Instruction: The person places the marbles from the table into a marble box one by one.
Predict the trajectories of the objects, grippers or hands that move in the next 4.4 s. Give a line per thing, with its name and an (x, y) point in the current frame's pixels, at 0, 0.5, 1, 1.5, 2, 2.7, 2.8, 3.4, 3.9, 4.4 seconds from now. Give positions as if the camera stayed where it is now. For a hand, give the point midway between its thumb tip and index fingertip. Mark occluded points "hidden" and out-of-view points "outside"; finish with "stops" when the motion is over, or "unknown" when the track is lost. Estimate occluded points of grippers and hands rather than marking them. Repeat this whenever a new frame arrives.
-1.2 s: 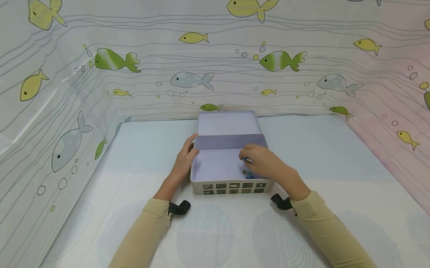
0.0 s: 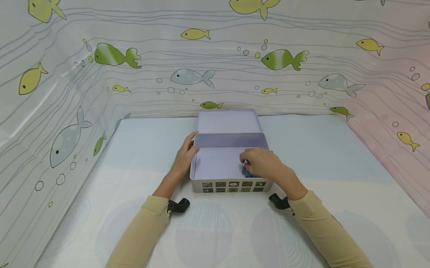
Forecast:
blue glass marble: hidden hidden hidden hidden hidden hidden hidden hidden (281, 156) (283, 145)
right hand: (240, 166) (241, 161) (252, 150) (264, 143) (273, 148) (273, 158) (273, 158) (275, 158) (276, 156) (276, 147)

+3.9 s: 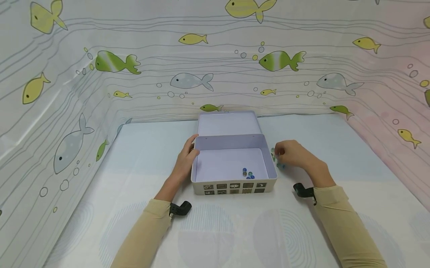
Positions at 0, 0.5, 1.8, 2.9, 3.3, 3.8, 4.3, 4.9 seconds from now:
blue glass marble: (277, 156) (279, 145) (250, 157) (247, 165) (216, 152) stops
right hand: (276, 157) (276, 148) (247, 160) (242, 168) (242, 168) (240, 163) (244, 146) (255, 137)

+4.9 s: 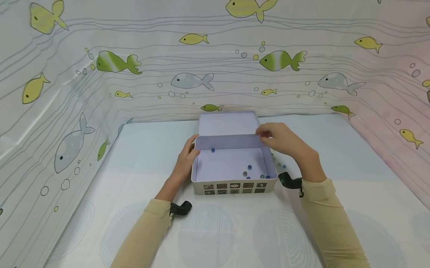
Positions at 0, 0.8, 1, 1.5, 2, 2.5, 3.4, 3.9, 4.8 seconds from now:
green glass marble: (274, 148) (274, 148) (274, 148) (274, 148) (274, 147) (274, 145) (270, 139) (266, 136) (248, 149)
right hand: (255, 137) (269, 141) (270, 143) (272, 147) (273, 149) (272, 145) (266, 139) (262, 136) (243, 152)

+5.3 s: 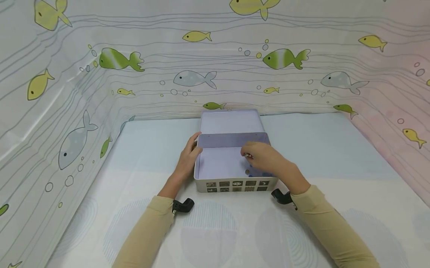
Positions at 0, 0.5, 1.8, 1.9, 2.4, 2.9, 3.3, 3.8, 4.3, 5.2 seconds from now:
green glass marble: (246, 155) (244, 162) (247, 167) stops
right hand: (241, 159) (240, 165) (250, 150) (253, 148) (263, 141) (270, 141) (269, 150) (266, 151) (266, 152) (273, 146)

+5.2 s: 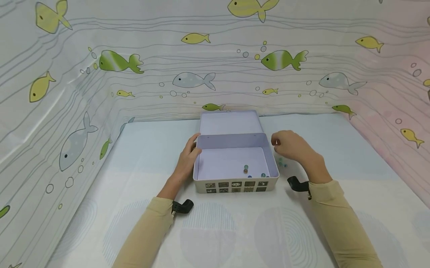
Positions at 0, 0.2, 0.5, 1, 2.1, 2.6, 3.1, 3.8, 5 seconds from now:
green glass marble: (275, 144) (274, 142) (270, 140) (255, 147) (243, 163) (235, 169) stops
right hand: (272, 146) (272, 144) (266, 143) (252, 149) (240, 167) (240, 166) (241, 161) (256, 144) (276, 153)

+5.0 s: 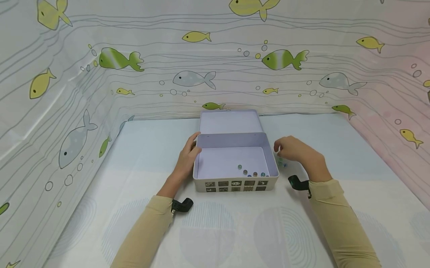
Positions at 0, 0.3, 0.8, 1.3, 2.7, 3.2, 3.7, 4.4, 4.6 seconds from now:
dark green glass marble: (279, 156) (279, 156) (279, 156) (277, 151) (261, 143) (253, 150) (246, 156) (244, 162) (245, 162)
right hand: (275, 153) (277, 156) (278, 156) (276, 152) (256, 146) (248, 153) (241, 160) (239, 166) (240, 165)

